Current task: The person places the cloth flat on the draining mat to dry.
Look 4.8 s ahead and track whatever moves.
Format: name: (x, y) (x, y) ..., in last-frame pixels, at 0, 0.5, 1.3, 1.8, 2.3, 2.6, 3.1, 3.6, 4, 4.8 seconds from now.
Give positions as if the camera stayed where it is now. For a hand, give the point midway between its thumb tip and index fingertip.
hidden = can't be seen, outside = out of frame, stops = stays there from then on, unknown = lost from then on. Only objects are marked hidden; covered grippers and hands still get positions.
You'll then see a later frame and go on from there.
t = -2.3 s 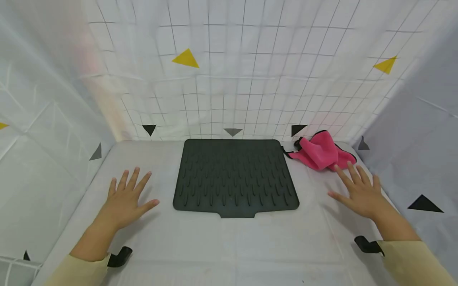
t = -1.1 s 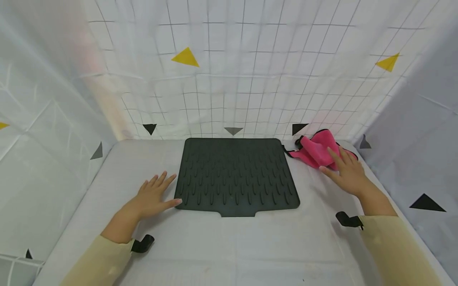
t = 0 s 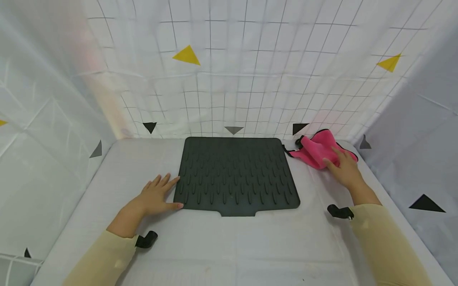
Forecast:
pink cloth with black trim: (321, 150) (321, 150) (315, 150) (316, 153) (317, 149) (316, 145) (305, 137) (288, 132) (268, 136) (236, 156)
right hand: (334, 153) (331, 157) (331, 151) (332, 143) (336, 133) (337, 128) (326, 117) (306, 111) (283, 114) (246, 137)

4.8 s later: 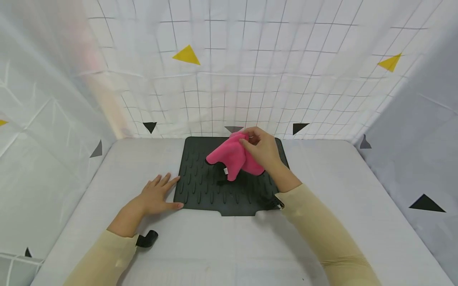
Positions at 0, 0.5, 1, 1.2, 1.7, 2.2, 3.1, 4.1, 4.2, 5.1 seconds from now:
right hand: (246, 137) (245, 145) (248, 144) (253, 144) (263, 146) (271, 156) (270, 168) (265, 170) (264, 170) (273, 156)

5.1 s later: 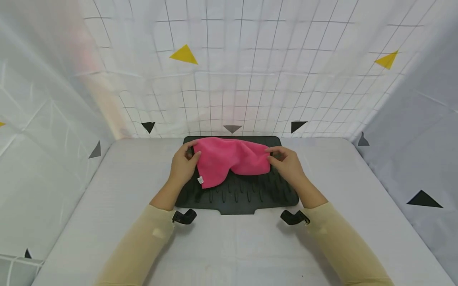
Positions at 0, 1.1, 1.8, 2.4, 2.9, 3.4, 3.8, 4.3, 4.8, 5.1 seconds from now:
pink cloth with black trim: (230, 158) (235, 163) (236, 164) (234, 169) stops
left hand: (204, 147) (204, 166) (204, 168) (205, 172) (206, 182) (208, 183) (208, 186) (205, 172) (204, 152) (206, 151)
right hand: (271, 155) (275, 161) (279, 171) (278, 190) (276, 181) (281, 180) (277, 185) (279, 166) (275, 154) (271, 154)

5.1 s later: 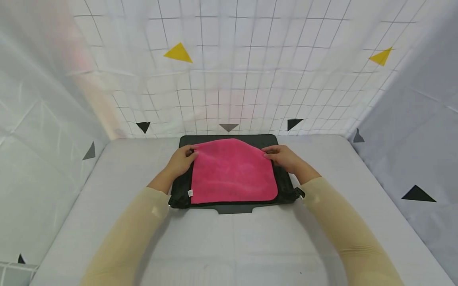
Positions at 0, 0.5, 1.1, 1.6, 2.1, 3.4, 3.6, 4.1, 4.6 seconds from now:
left hand: (202, 150) (199, 160) (200, 160) (200, 154) (204, 160) (204, 142) (204, 143) stops
right hand: (267, 152) (277, 158) (273, 155) (274, 151) (269, 157) (269, 142) stops

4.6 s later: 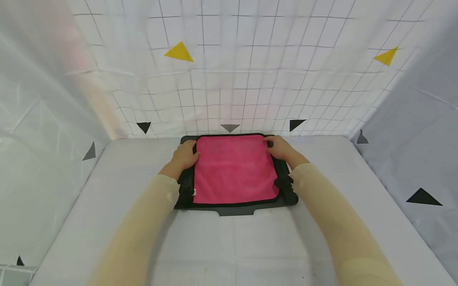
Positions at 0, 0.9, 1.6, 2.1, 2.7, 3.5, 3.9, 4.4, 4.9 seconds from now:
left hand: (203, 146) (216, 147) (212, 158) (209, 183) (204, 186) (200, 191) stops

